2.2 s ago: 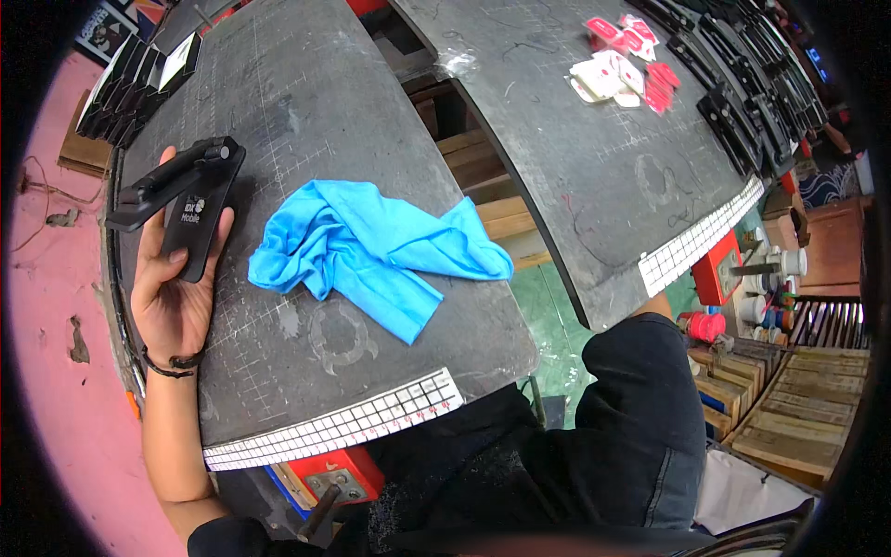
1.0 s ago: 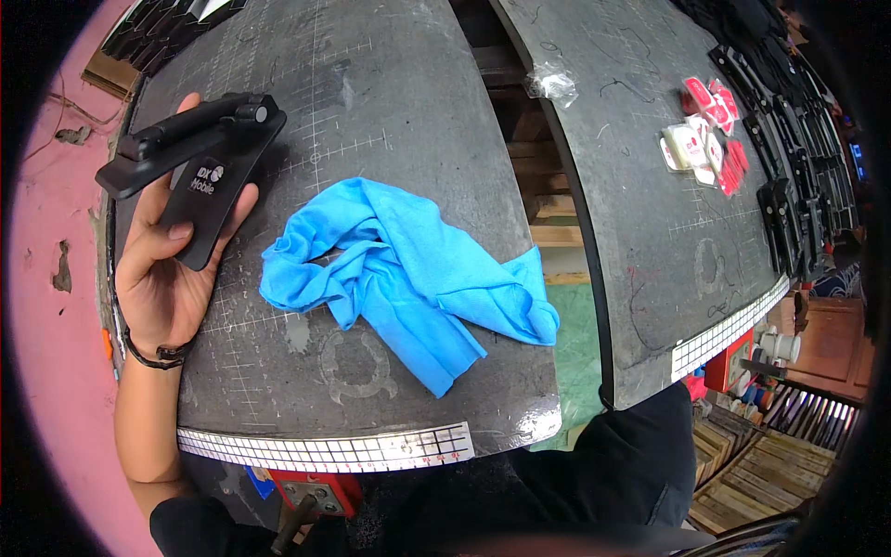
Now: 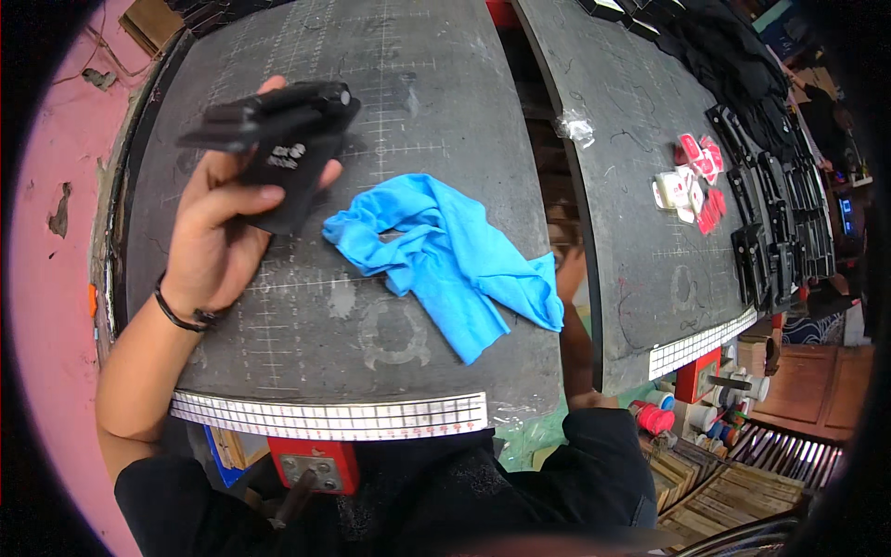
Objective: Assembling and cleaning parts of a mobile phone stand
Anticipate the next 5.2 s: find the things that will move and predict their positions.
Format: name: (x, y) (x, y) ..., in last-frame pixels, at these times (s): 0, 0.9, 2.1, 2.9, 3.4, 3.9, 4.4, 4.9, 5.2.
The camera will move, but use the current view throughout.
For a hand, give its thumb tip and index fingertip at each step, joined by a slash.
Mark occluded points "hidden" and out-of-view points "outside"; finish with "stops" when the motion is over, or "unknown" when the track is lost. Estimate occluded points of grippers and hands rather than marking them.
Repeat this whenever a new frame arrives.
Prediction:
black folding phone stand with IDX Mobile logo: (283, 141) (266, 153) (263, 136) (250, 137) (227, 143) (223, 142) (233, 144) (231, 146) (246, 150)
left hand: (269, 195)/(283, 86) (273, 198)/(258, 84) (221, 130)/(234, 76) (200, 127)/(222, 70) (188, 129)/(214, 71) (181, 126)/(218, 75) (186, 126)/(227, 73) (190, 133)/(212, 71) (197, 129)/(229, 73)

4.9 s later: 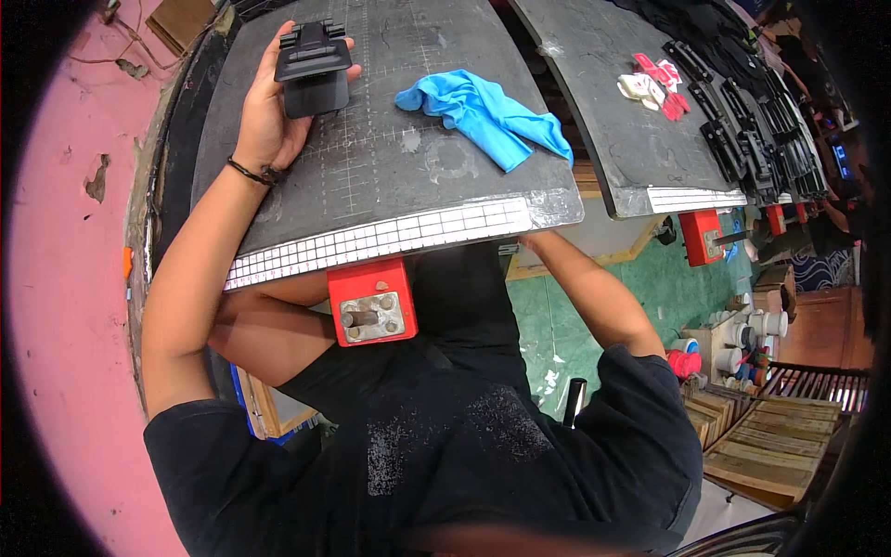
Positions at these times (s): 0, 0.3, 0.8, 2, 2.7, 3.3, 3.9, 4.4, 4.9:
black folding phone stand with IDX Mobile logo: (313, 67) (327, 68) (334, 76) (335, 83) (363, 70) (367, 68) (373, 48) (361, 99) (361, 104)
left hand: (288, 51)/(300, 19) (294, 49)/(313, 20) (304, 57)/(321, 29) (306, 60)/(329, 37) (365, 60)/(350, 40) (400, 109)/(359, 39) (418, 134)/(361, 29) (282, 7)/(292, 2) (353, 163)/(329, 46)
right hand: (488, 201)/(487, 194) (554, 221)/(560, 203) (488, 235)/(487, 228) (598, 235)/(592, 173) (373, 74)/(357, 29) (392, 69)/(368, 29) (401, 25)/outside (359, 72)/(355, 55) (421, 69)/(387, 39)

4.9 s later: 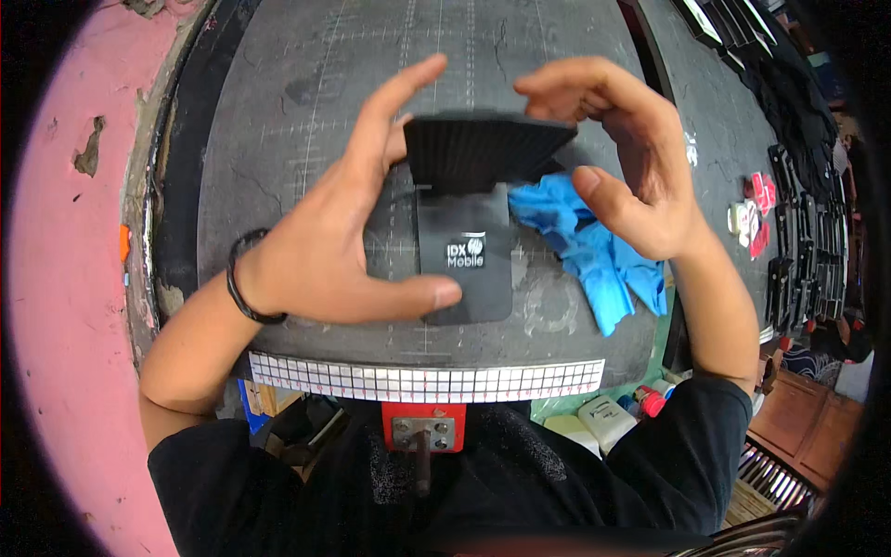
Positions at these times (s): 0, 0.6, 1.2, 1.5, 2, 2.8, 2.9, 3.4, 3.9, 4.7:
blue cloth: (593, 251) (590, 234) (506, 285) (497, 283) (484, 295) (493, 289) (492, 283) (508, 290) (501, 283) (487, 288)
left hand: (439, 290)/(426, 67) (434, 281)/(469, 110) (419, 234)/(457, 138) (418, 240)/(466, 146) (427, 239)/(467, 155) (430, 228)/(468, 155) (428, 226)/(466, 154) (432, 232)/(471, 155) (430, 234)/(462, 156) (427, 224)/(457, 141)
right hand: (572, 189)/(526, 93) (560, 248)/(564, 196) (524, 292)/(486, 253) (517, 288)/(477, 245) (506, 296)/(473, 256) (511, 287)/(476, 251) (517, 284)/(481, 250) (527, 281)/(493, 246) (523, 282)/(485, 241) (505, 285)/(473, 248)

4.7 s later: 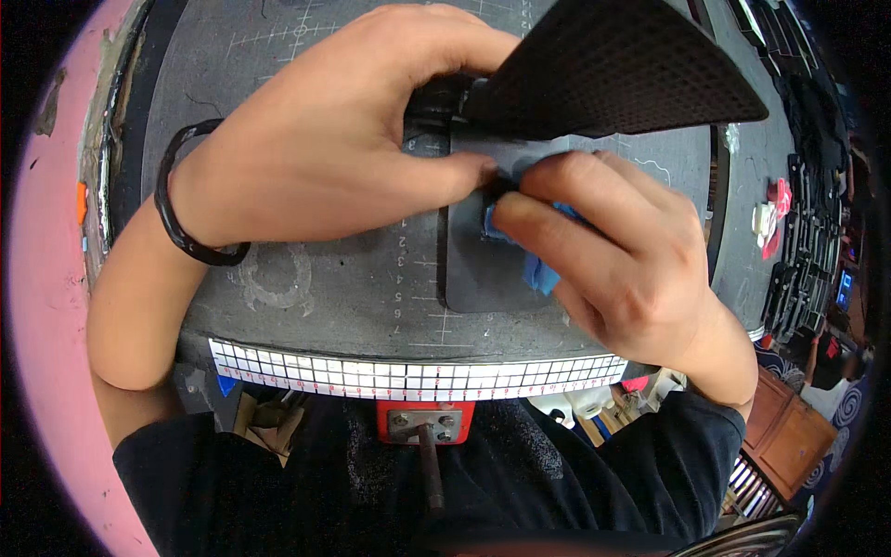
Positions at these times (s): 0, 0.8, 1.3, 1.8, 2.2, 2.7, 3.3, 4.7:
blue cloth: (539, 270) (550, 289) (565, 285) (544, 283) (532, 277) (530, 292) (542, 285) (580, 283)
left hand: (451, 171)/(510, 68) (457, 183)/(509, 93) (452, 184)/(495, 93) (435, 194)/(492, 82) (425, 189)/(469, 84) (450, 184)/(506, 81) (478, 179)/(530, 116) (475, 166)/(520, 105)
right hand: (548, 263)/(518, 212) (554, 277)/(540, 232) (563, 277)/(549, 230) (543, 268)/(531, 216) (536, 256)/(513, 205) (533, 274)/(511, 224) (526, 263)/(511, 220) (567, 275)/(550, 224)

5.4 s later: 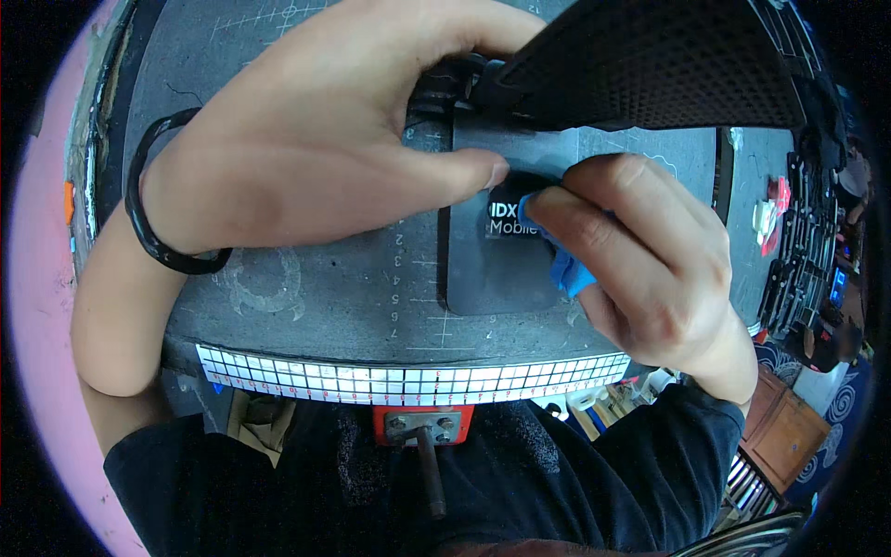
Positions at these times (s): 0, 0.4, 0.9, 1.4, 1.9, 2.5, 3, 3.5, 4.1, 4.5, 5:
black folding phone stand with IDX Mobile logo: (526, 139) (531, 136) (534, 131) (528, 133) (535, 135) (528, 134) (529, 127) (515, 134) (523, 132) (508, 137) (505, 142)
blue cloth: (568, 270) (550, 265) (540, 273) (541, 275) (538, 273) (691, 246) (711, 162) stops
left hand: (496, 165)/(578, 99) (452, 178)/(515, 72) (447, 154)/(516, 64) (451, 161)/(523, 68) (502, 160)/(591, 78) (457, 154)/(502, 68) (432, 168)/(487, 41) (466, 170)/(537, 101) (466, 173)/(556, 97) (467, 170)/(562, 95) (466, 170)/(566, 93)
right hand: (574, 249)/(551, 197) (558, 254)/(536, 208) (562, 261)/(522, 204) (562, 259)/(520, 214) (558, 256)/(521, 207) (697, 205)/(695, 148) (558, 225)/(554, 232) (544, 217)/(524, 224) (544, 211)/(522, 197) (541, 203)/(529, 175) (513, 204)/(509, 181)

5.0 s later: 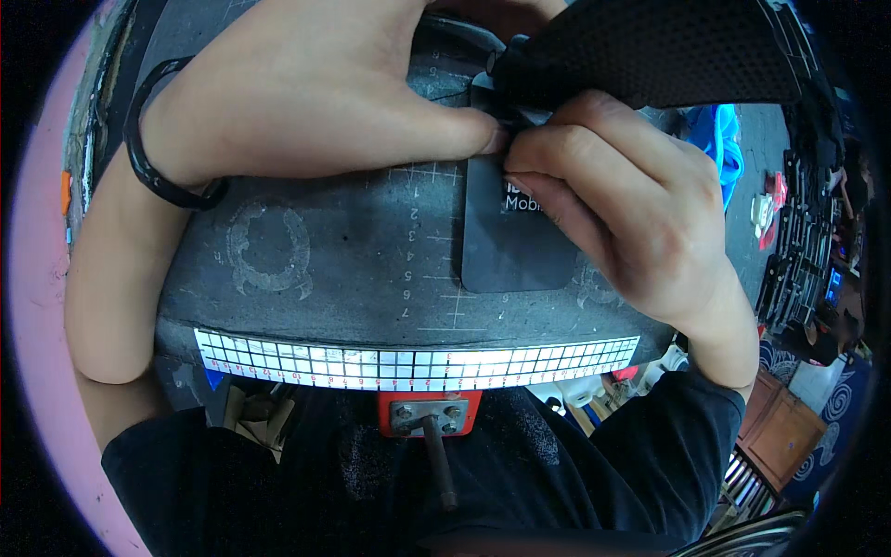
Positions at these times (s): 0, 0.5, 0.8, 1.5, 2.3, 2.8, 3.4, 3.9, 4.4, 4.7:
left hand: (493, 140)/(589, 71) (493, 148)/(577, 65) (509, 165)/(602, 61) (488, 136)/(573, 66) (496, 162)/(576, 62) (495, 144)/(568, 50) (499, 159)/(581, 60) (499, 156)/(581, 63) unknown
right hand: (531, 185)/(529, 159) (533, 173)/(532, 147) (547, 184)/(547, 155) (544, 192)/(534, 159) (539, 199)/(534, 167) (546, 209)/(542, 172) (547, 206)/(543, 177) (550, 209)/(542, 179) stops

